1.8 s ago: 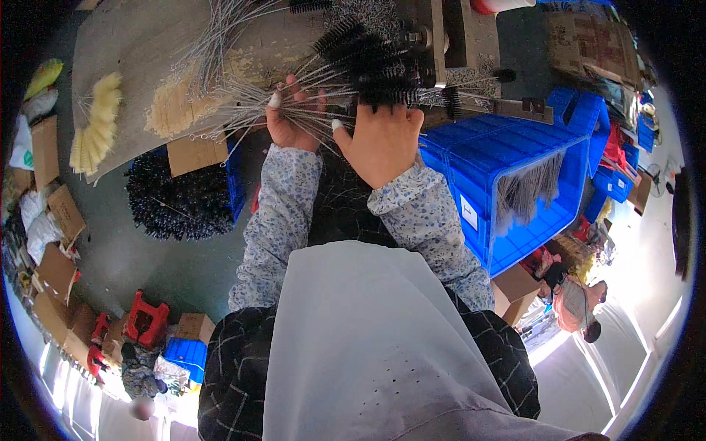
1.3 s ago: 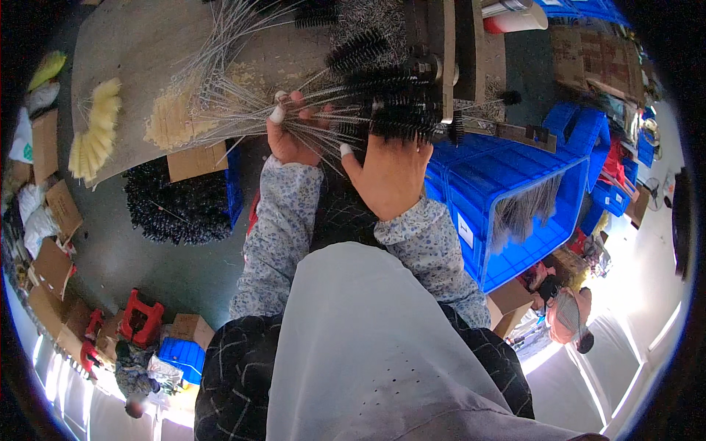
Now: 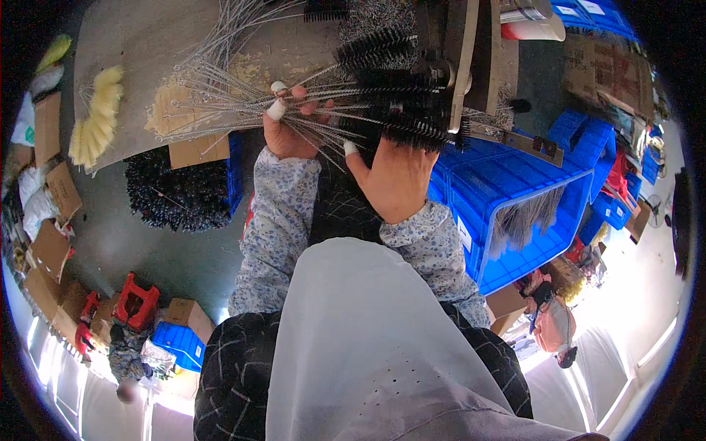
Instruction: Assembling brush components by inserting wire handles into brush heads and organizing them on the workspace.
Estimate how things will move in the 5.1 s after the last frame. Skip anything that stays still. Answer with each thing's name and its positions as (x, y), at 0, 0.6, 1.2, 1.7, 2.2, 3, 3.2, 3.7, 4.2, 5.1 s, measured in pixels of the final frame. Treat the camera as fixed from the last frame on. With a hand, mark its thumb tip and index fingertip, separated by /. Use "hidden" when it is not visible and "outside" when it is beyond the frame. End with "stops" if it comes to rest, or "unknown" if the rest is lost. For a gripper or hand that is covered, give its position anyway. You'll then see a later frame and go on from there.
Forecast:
bundle of black wire-handled brushes: (347, 105) (345, 109) (347, 107) (347, 105) (340, 112) (314, 107) (318, 105) (335, 108) (346, 106) (348, 104)
left hand: (275, 102)/(279, 93) (275, 109)/(276, 95) (277, 101)/(279, 95) (276, 102)/(278, 92) (270, 109)/(273, 101) (244, 118)/(262, 97) (246, 112)/(259, 93) (274, 109)/(286, 95) (286, 107)/(296, 94) (291, 107)/(301, 91)
right hand: (353, 147)/(394, 106) (350, 151)/(393, 112) (352, 148)/(392, 111) (349, 151)/(393, 108) (347, 154)/(384, 114) (334, 157)/(362, 116) (336, 156)/(363, 117) (359, 152)/(389, 117) (370, 148)/(401, 113) (375, 151)/(409, 116)

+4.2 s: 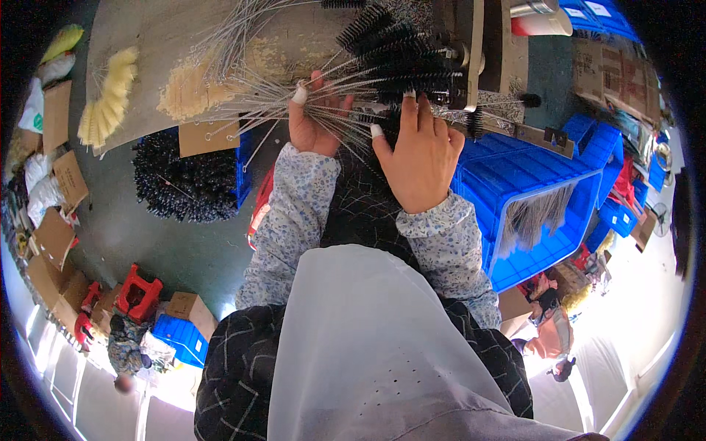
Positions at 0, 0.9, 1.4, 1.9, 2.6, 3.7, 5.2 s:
left hand: (299, 88)/(309, 78) (304, 88)/(314, 75) (308, 89)/(314, 80) (305, 85)/(315, 72) (303, 88)/(309, 76) (282, 84)/(293, 69) (288, 77)/(300, 61)
right hand: (382, 128)/(412, 95) (386, 133)/(421, 99) (388, 132)/(412, 101) (388, 129)/(411, 100) (384, 130)/(408, 101) (368, 130)/(393, 94) (373, 125)/(397, 91)

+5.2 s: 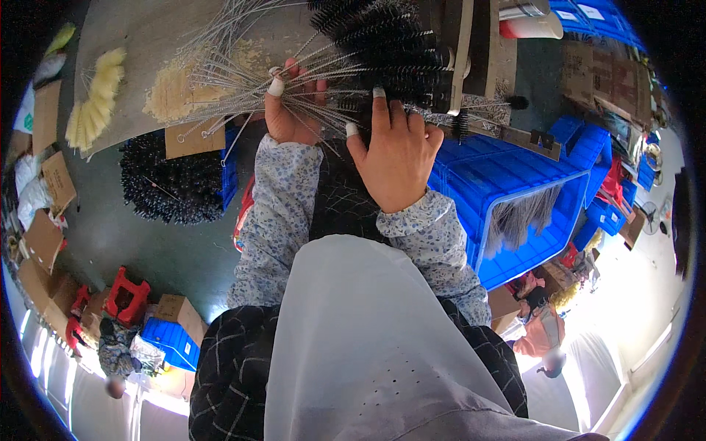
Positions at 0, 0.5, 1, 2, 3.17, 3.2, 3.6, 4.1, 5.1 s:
bundle of black wire-handled brushes: (344, 77) (345, 77) (342, 74) (343, 74) (313, 80) (312, 80) (318, 78) (336, 76) (352, 75)
left hand: (275, 79)/(287, 62) (278, 78)/(291, 65) (277, 76)/(286, 65) (279, 69)/(295, 57) (229, 84)/(244, 65) (225, 85)/(239, 65) (230, 88)/(242, 66) (269, 80)/(281, 61) (291, 73)/(303, 59)
right hand: (359, 128)/(384, 94) (357, 130)/(387, 93) (356, 131)/(386, 94) (355, 126)/(387, 92) (326, 157)/(348, 119) (323, 158)/(345, 119) (319, 150)/(353, 101) (351, 136)/(387, 90) (368, 137)/(410, 92)

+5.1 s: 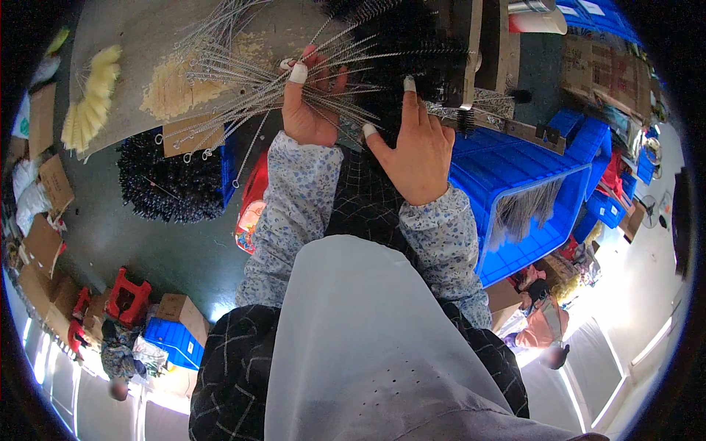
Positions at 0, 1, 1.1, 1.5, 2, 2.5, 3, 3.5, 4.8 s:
bundle of black wire-handled brushes: (359, 68) (319, 71) (301, 75) (286, 81) (286, 103) (291, 134) (292, 120) (316, 111) (347, 95)
left hand: (295, 66)/(307, 52) (242, 81)/(254, 61) (221, 89)/(230, 67) (206, 92)/(214, 73) (203, 105)/(213, 86) (220, 124)/(250, 106) (217, 117)/(245, 98) (252, 84)/(278, 77) (288, 69)/(314, 69)
right hand: (374, 131)/(417, 85) (338, 145)/(369, 91) (318, 156)/(341, 105) (332, 178)/(350, 126) (356, 121)/(351, 108) (359, 97)/(353, 91) (409, 115)/(408, 100) (329, 206)/(348, 152) (364, 197)/(375, 152)

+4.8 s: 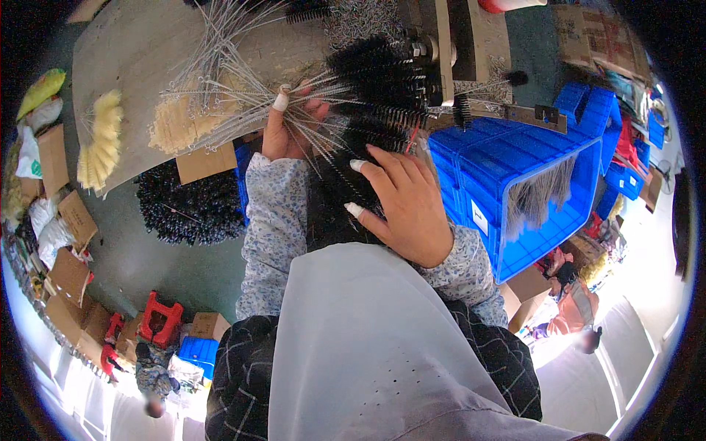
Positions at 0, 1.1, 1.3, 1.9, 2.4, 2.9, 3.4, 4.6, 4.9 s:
bundle of black wire-handled brushes: (333, 110) (337, 97) (335, 96) (336, 98) (337, 98) (332, 97) (333, 93) (336, 97) (337, 98)
left hand: (276, 93)/(302, 89) (274, 80)/(290, 74) (274, 80)/(293, 71) (280, 81)/(295, 73) (276, 84)/(290, 74) (270, 83)/(287, 78) (277, 68)/(292, 64) (282, 77)/(292, 69) (282, 77)/(293, 69)

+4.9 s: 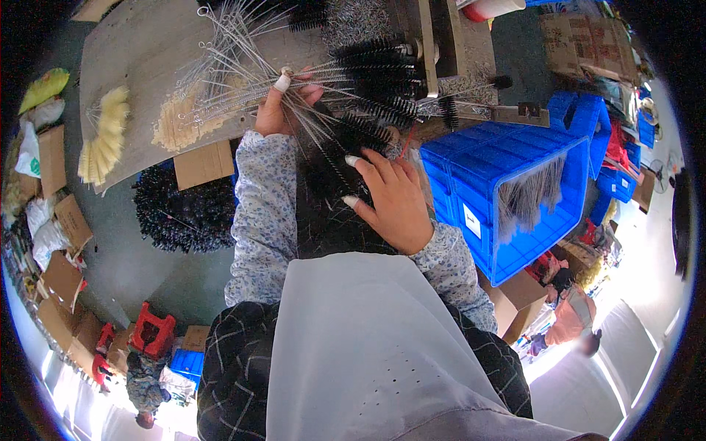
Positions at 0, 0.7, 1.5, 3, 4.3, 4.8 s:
bundle of black wire-handled brushes: (333, 97) (337, 97) (323, 92) (162, 193) (172, 163) (205, 158)
single black bristle brush: hidden hidden hidden (210, 249) (243, 137) hidden
left hand: (284, 79)/(293, 73) (280, 80)/(290, 74) (271, 70)/(293, 66) (124, 205)/(140, 169) (131, 185)/(136, 157) (141, 158)/(159, 126)
right hand: (355, 200)/(358, 160) (359, 198)/(359, 157) (428, 169)/(452, 137) (224, 179)/(235, 179) (250, 167)/(242, 155) (252, 217)/(225, 131)

